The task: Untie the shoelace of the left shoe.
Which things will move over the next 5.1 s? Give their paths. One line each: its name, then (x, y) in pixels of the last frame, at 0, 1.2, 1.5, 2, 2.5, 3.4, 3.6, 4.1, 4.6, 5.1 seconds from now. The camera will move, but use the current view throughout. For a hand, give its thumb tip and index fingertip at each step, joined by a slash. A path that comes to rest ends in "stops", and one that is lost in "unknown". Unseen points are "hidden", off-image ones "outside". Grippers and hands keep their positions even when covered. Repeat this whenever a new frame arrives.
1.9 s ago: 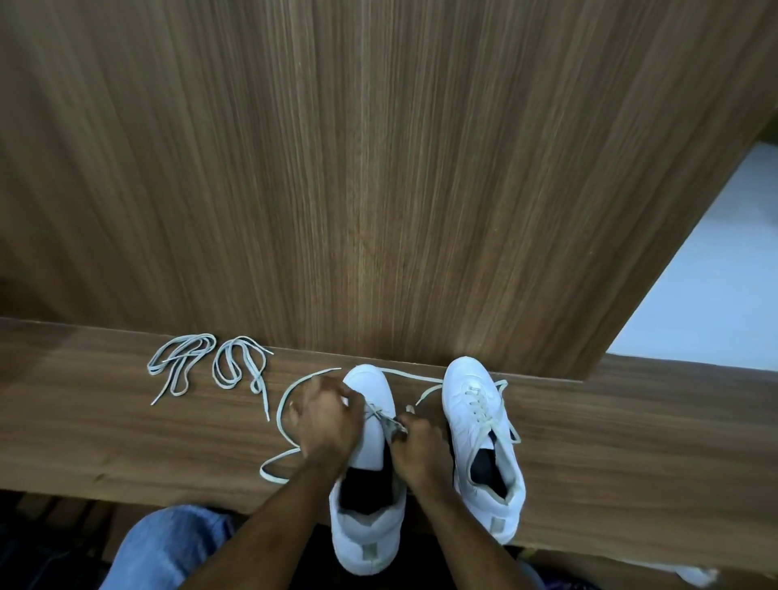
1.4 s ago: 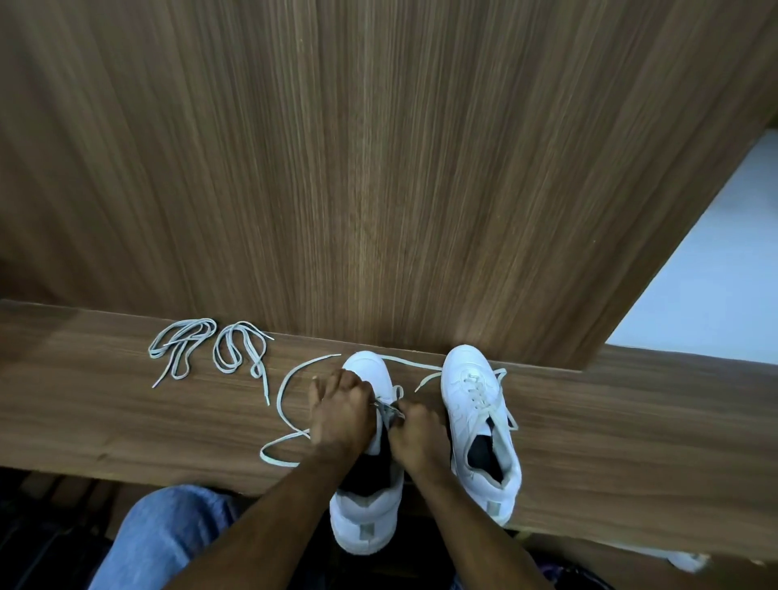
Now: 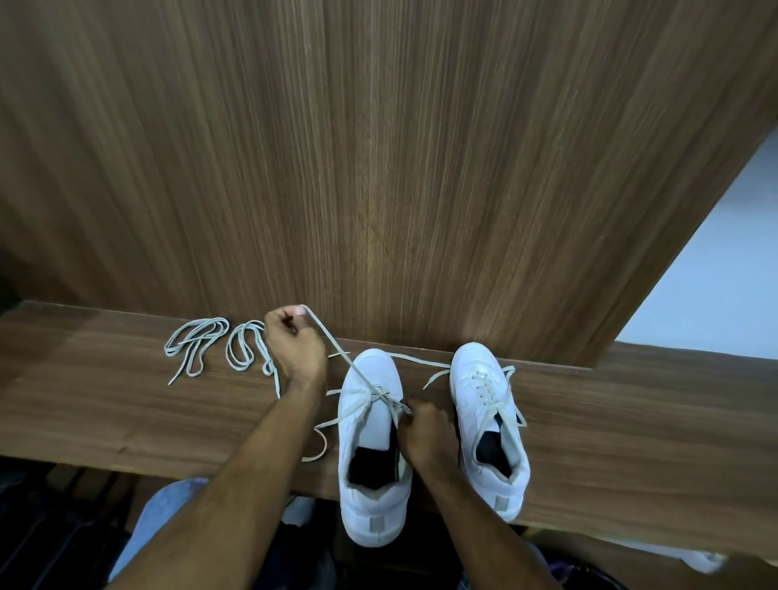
white shoelace: (340, 359) (312, 394) (312, 393) (321, 391) (321, 389) (343, 390) (379, 377) (331, 394) (414, 358) (351, 393)
left hand: (301, 312)/(297, 309) (359, 405)/(357, 409) (352, 404)/(351, 408) (351, 407)/(353, 404) (353, 407)/(353, 405) (351, 409)/(350, 407) (353, 408)/(350, 413) stops
right hand: (408, 415)/(400, 410) (405, 415)/(400, 409) (394, 409)/(387, 381) (398, 382)/(392, 385) (366, 392)/(364, 396) (386, 364)/(380, 375) (431, 327)/(427, 322) (369, 396)/(369, 397) (434, 309)/(428, 308) (397, 394)/(387, 400)

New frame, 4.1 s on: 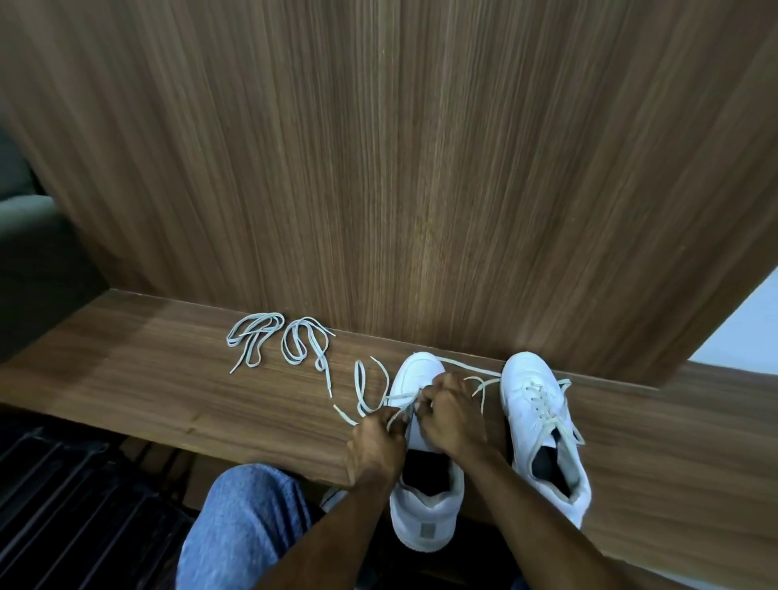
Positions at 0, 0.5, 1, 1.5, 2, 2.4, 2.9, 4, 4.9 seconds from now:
white shoelace: (382, 394) (471, 365) (402, 396) (467, 359) (457, 406) (456, 405) (481, 348) (496, 326) (517, 338)
left hand: (403, 411)/(401, 412) (403, 412)/(401, 414) (404, 412)/(401, 416) (405, 411)/(402, 413) (404, 411)/(402, 413) (405, 411)/(403, 412) (406, 411)/(403, 415) (409, 413)/(406, 413) (506, 327)/(525, 343)
right hand: (420, 399)/(419, 401) (492, 316)/(487, 315) (448, 400)/(437, 405) (495, 263)/(488, 259) (455, 407)/(454, 416) (451, 411)/(453, 424) (489, 289)/(489, 289) (510, 267)/(500, 277) (611, 317)/(598, 330)

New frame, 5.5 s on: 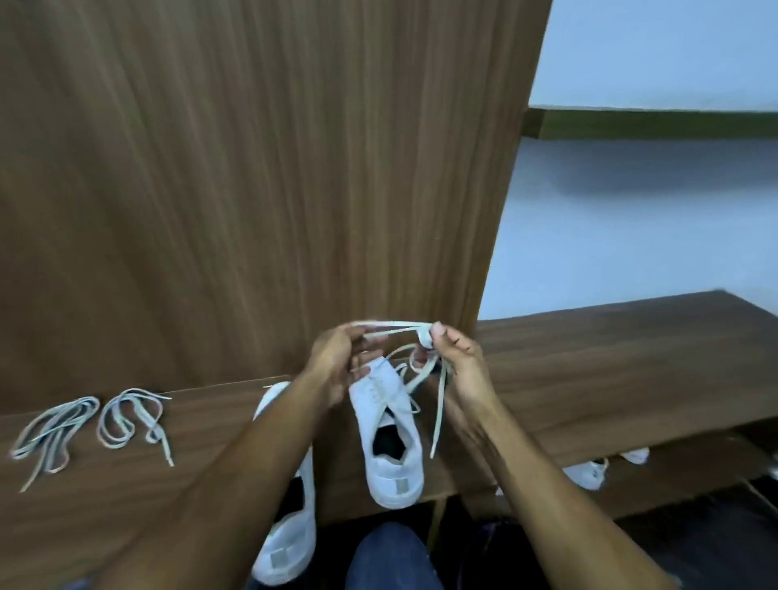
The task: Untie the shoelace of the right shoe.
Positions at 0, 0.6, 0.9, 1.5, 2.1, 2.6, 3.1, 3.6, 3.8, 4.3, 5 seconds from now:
white sneaker: (289, 493) (289, 493) (289, 493) (289, 493) (278, 475) (212, 463) (204, 466) stops
white sneaker: (388, 431) (388, 431) (388, 431) (388, 431) (384, 427) (350, 449) (339, 457) (343, 457) (343, 459) (334, 452) (339, 459)
white shoelace: (421, 342) (510, 510) (548, 564) outside outside outside outside hidden hidden hidden hidden
white shoelace: (389, 389) (389, 389) (389, 389) (389, 389) (389, 389) (389, 389) (359, 423) (365, 423) (348, 419) (325, 395) (344, 424)
left hand: (364, 329)/(382, 327) (514, 513)/(526, 522) (560, 565)/(571, 567) (512, 436)/(517, 427) (330, 516)/(326, 475) (269, 469)/(265, 457) (323, 439)/(327, 419) (336, 425)/(330, 427) (321, 379)/(325, 380) (286, 326)/(276, 333) (334, 440)/(327, 421)
right hand: (430, 325)/(418, 339) (514, 469)/(509, 479) (555, 541)/(551, 545) (521, 470)/(517, 475) (387, 431)/(390, 409) (356, 439)/(362, 424) (362, 434)/(380, 437) (365, 433)/(371, 427) (351, 450)/(356, 439) (346, 450)/(347, 438) (351, 448)/(354, 441)

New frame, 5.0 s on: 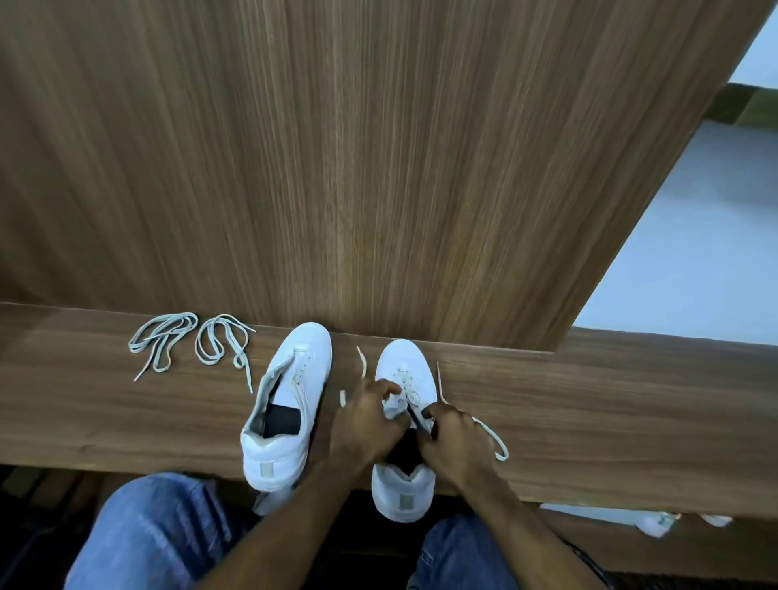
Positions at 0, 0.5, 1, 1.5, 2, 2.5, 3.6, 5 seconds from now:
white shoelace: (410, 397) (406, 397) (397, 401) (400, 393) (410, 394) (398, 385) (387, 390) (359, 368)
left hand: (406, 412)/(401, 392) (387, 413)/(410, 387) (366, 381)/(366, 397) (373, 369)/(380, 374) (406, 404)/(402, 398) (389, 357)/(380, 327) (419, 408)/(414, 383) (387, 411)/(375, 422)
right hand: (422, 425)/(424, 418) (432, 410)/(431, 424) (431, 409)/(430, 420) (430, 411)/(428, 422) (424, 410)/(424, 421) (426, 408)/(427, 424) (426, 411)/(424, 420) (398, 406)/(399, 394)

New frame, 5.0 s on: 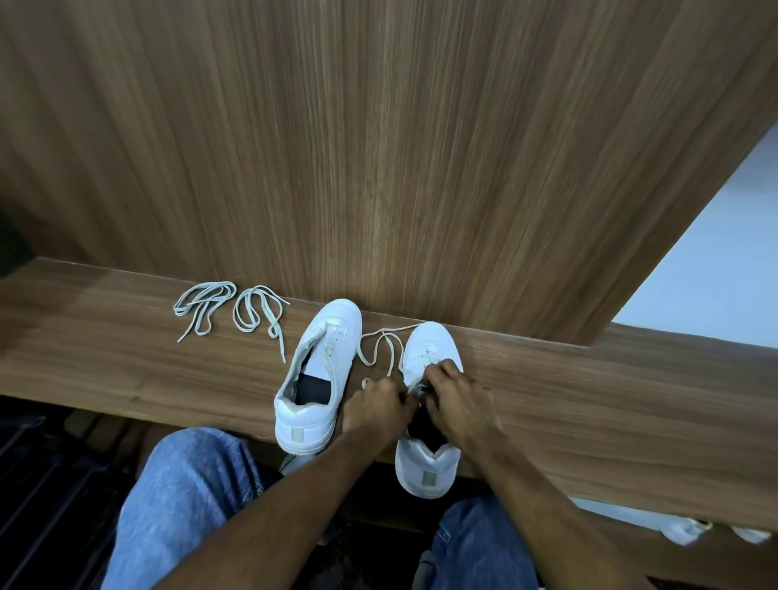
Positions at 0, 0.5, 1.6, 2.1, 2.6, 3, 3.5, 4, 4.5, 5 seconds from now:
white shoelace: (389, 347) (417, 362) (448, 354) (407, 364) (434, 367) (428, 368) (437, 370) (431, 368) (418, 361) (399, 348)
left hand: (415, 390)/(402, 400) (414, 390)/(403, 401) (411, 393)/(400, 400) (417, 391)/(392, 406) (415, 393)/(392, 407) (403, 394)/(401, 415) (432, 380)/(432, 365) (429, 366)/(436, 359) (381, 321)/(388, 327) (432, 369)/(429, 357)
right hand: (426, 386)/(427, 375) (430, 382)/(439, 359) (497, 323)/(491, 326) (419, 394)/(417, 386) (476, 370)/(487, 353) (454, 392)/(444, 389) (451, 391)/(444, 392) (451, 391)/(444, 389) (453, 390)/(448, 395) (452, 393)/(448, 399)

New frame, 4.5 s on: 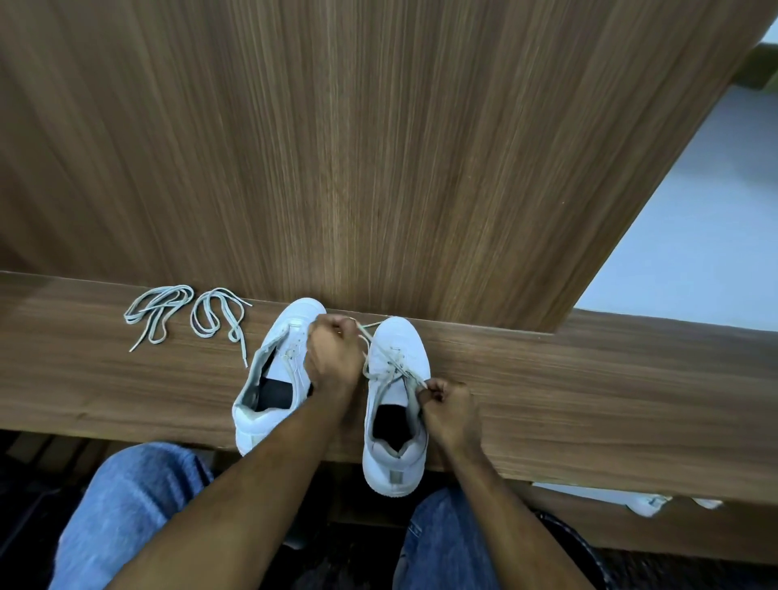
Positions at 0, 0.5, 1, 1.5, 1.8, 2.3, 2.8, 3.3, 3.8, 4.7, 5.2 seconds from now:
white shoelace: (382, 358) (363, 345) (372, 347) (355, 345) (387, 334) (356, 355) (349, 355) (374, 368) (363, 365) (406, 351) (357, 366)
left hand: (342, 320)/(349, 325) (396, 365)/(394, 353) (403, 359)/(399, 354) (394, 367)/(395, 361) (366, 279)/(368, 288) (396, 377)/(382, 369) (378, 381)/(367, 383) (370, 386)/(362, 388) (375, 386)/(361, 392) (373, 385)/(370, 387) (373, 386)/(370, 384)
right hand: (419, 385)/(414, 390) (417, 388)/(414, 394) (419, 388)/(414, 395) (421, 391)/(416, 396) (420, 389)/(417, 394) (417, 390)/(414, 398) (402, 385)/(394, 361) (424, 368)/(422, 365) (398, 366)/(388, 369) (456, 305)/(455, 300) (390, 378)/(390, 369)

